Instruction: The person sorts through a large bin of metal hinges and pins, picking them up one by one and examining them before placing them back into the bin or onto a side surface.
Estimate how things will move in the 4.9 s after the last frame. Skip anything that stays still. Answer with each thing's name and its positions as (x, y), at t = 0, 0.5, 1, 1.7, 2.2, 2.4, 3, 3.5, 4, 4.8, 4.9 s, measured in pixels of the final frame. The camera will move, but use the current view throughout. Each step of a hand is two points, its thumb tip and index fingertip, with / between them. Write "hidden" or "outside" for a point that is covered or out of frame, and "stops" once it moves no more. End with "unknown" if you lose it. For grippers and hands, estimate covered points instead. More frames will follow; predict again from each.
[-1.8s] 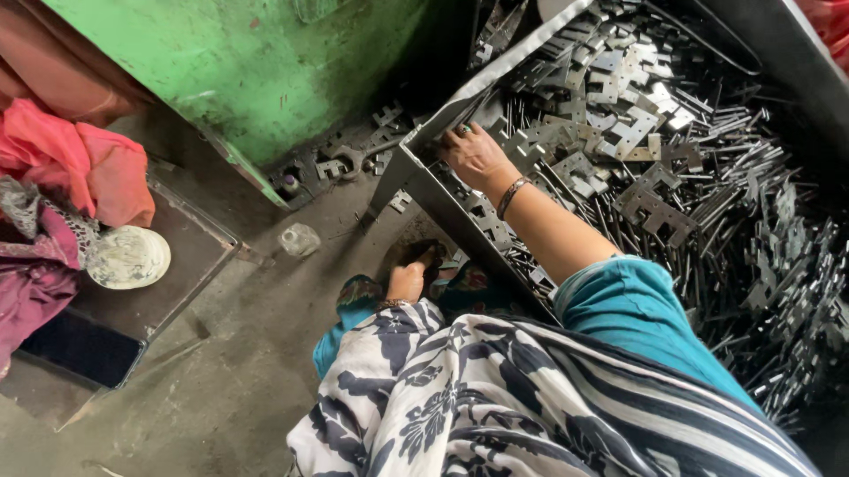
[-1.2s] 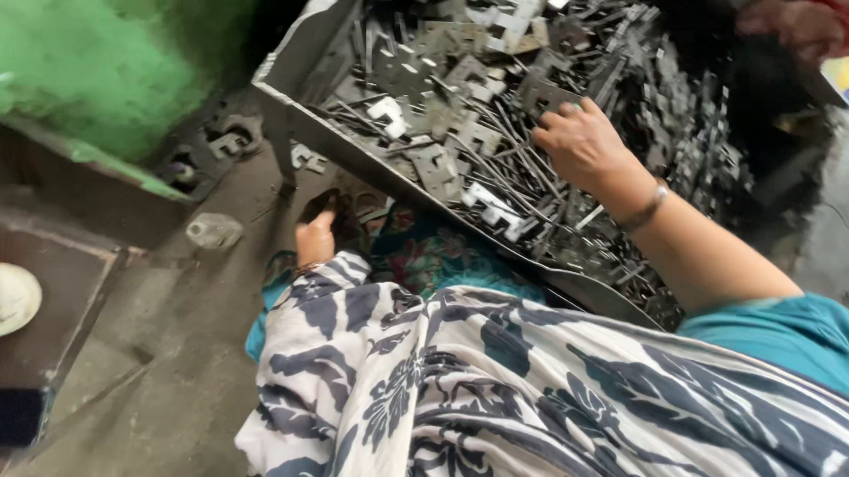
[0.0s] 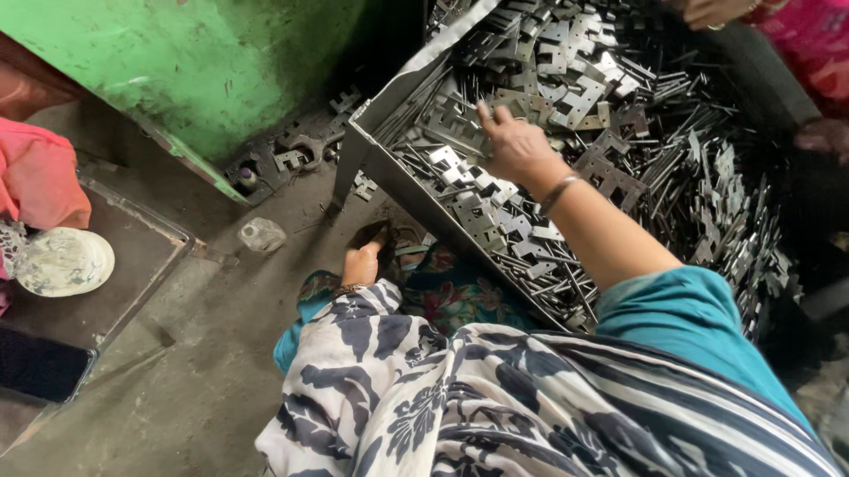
U-shaped metal rod tongs: (464, 113) (574, 169) (670, 307) (433, 181) (669, 252) (688, 256) (435, 191) (576, 247) (676, 328) (831, 333) (815, 306)
left hand: (380, 233)/(382, 233) (377, 236)/(378, 235) (391, 242)/(385, 237) (372, 239)/(375, 232) (373, 235)/(368, 239) (379, 243)/(373, 248) (368, 255)/(371, 250) (367, 256)/(371, 249) (379, 257)/(369, 241) (650, 318)/(651, 279) (650, 317)/(649, 279)
right hand: (488, 156)/(488, 97) (602, 213)/(612, 159) (677, 359)/(712, 305) (491, 217)/(456, 163) (691, 293)/(693, 226) (686, 317)/(698, 248) (503, 229)/(476, 175) (630, 300)/(620, 231) (716, 401)/(723, 331) (774, 344)/(789, 342) (767, 318)/(771, 323)

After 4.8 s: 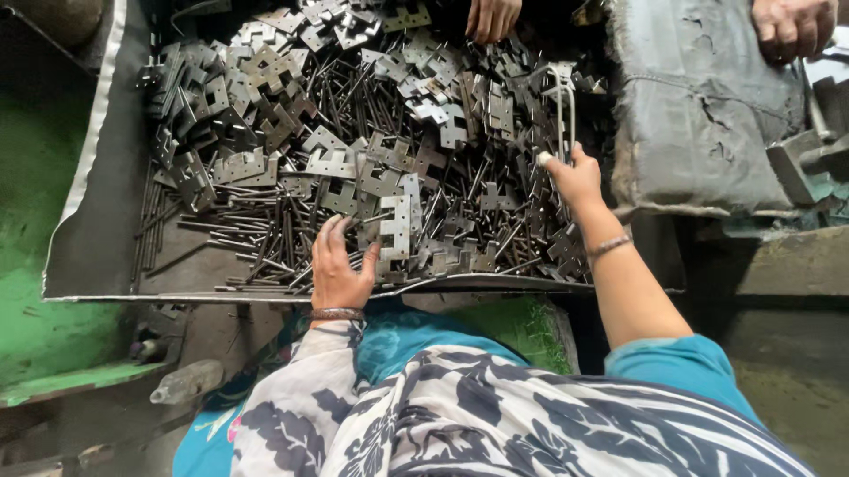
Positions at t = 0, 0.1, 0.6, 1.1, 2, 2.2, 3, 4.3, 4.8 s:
U-shaped metal rod tongs: (565, 117) (555, 98) (541, 97) (482, 218) (530, 156) (488, 216) (192, 227) stops
steel hinge leaf with pin: (395, 225) (395, 225) (395, 225) (395, 225) (395, 225) (395, 225) (354, 220) (198, 372) outside
left hand: (377, 245)/(346, 217) (377, 244)/(346, 218) (381, 241)/(350, 220) (389, 237)/(359, 221) (394, 240)/(365, 223) (395, 242)/(367, 223) (371, 239)/(380, 217) (181, 333)/(194, 308) outside/(90, 443)
right hand: (537, 161)/(559, 144) (534, 137)/(551, 134) (526, 145)/(548, 132) (515, 268)/(525, 206) (539, 217)/(562, 170) (526, 265)/(533, 206) (410, 203)/(403, 160) (456, 245)/(444, 233) (437, 254)/(427, 247)

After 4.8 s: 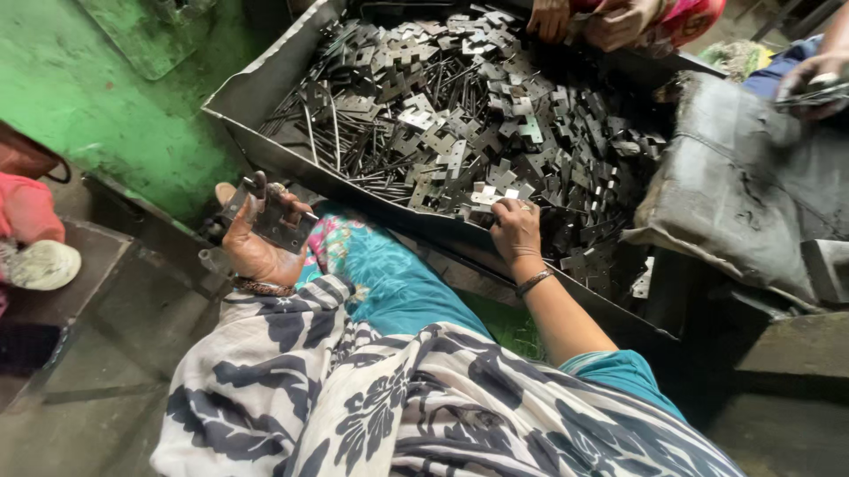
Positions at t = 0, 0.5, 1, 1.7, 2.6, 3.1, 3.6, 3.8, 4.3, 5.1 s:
steel hinge leaf with pin: (265, 215) (296, 218) (325, 193) (440, 176) hidden hidden hidden hidden hidden hidden
steel hinge: (491, 196) (491, 196) (499, 206) (538, 190) (579, 160) (734, 205) hidden hidden hidden hidden
steel hinge: hidden hidden hidden (513, 196) (513, 196) (513, 196) (502, 199) (522, 186) (538, 193) (531, 184)
steel hinge leaf: (454, 159) (454, 159) (454, 159) (454, 159) (454, 159) (473, 153) (443, 166) hidden hidden hidden
left hand: (245, 193)/(257, 175) (274, 199)/(285, 183) (331, 171)/(339, 166) (429, 185)/(431, 177) (480, 193)/(485, 173) (451, 182)/(463, 167) (433, 154)/(427, 144) (459, 208)/(462, 190) (432, 159)/(427, 145) (408, 176)/(400, 173)
right hand: (498, 221)/(493, 212) (503, 232)/(497, 224) (507, 230)/(501, 221) (544, 205)/(541, 192) (597, 190)/(598, 172) (627, 217)/(634, 196) (529, 232)/(509, 210) (540, 206)/(534, 186) (550, 202)/(547, 194) (541, 198)/(539, 189)

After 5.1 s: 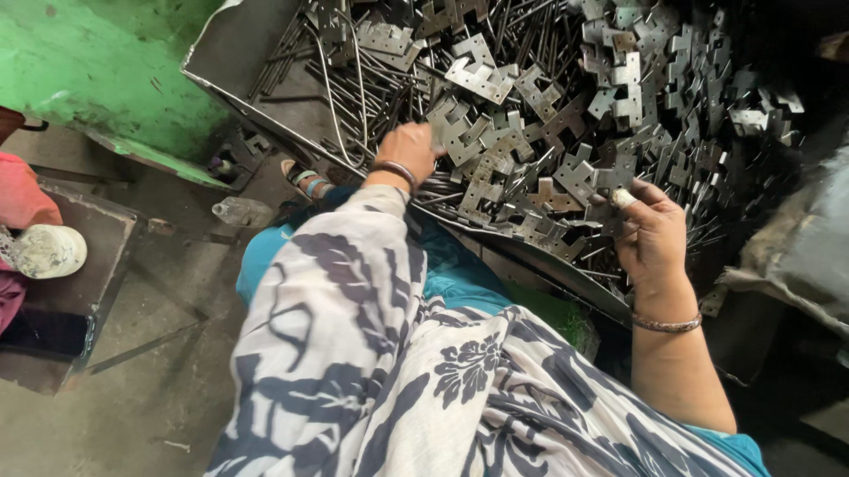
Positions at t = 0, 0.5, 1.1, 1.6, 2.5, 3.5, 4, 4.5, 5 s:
steel hinge: (610, 186) (615, 190) (582, 179) outside hidden hidden hidden hidden hidden
steel hinge: (577, 175) (577, 175) (577, 175) (577, 175) (570, 177) (660, 148) (676, 165) (568, 145) (796, 157)
left hand: (438, 143)/(428, 137) (433, 157)/(435, 149) (534, 168)/(561, 172) (522, 185)/(517, 176) (533, 181)/(520, 171) (403, 138)/(399, 136) (447, 150)/(439, 138) (481, 143)/(510, 136) (459, 123)/(424, 91)
right hand: (619, 193)/(617, 176) (619, 192)/(617, 173) (575, 211)/(586, 165) outside (592, 180)/(598, 150) (676, 160)/(680, 139) (671, 171)/(674, 146) (561, 181)/(583, 126) (766, 204)/(776, 172)

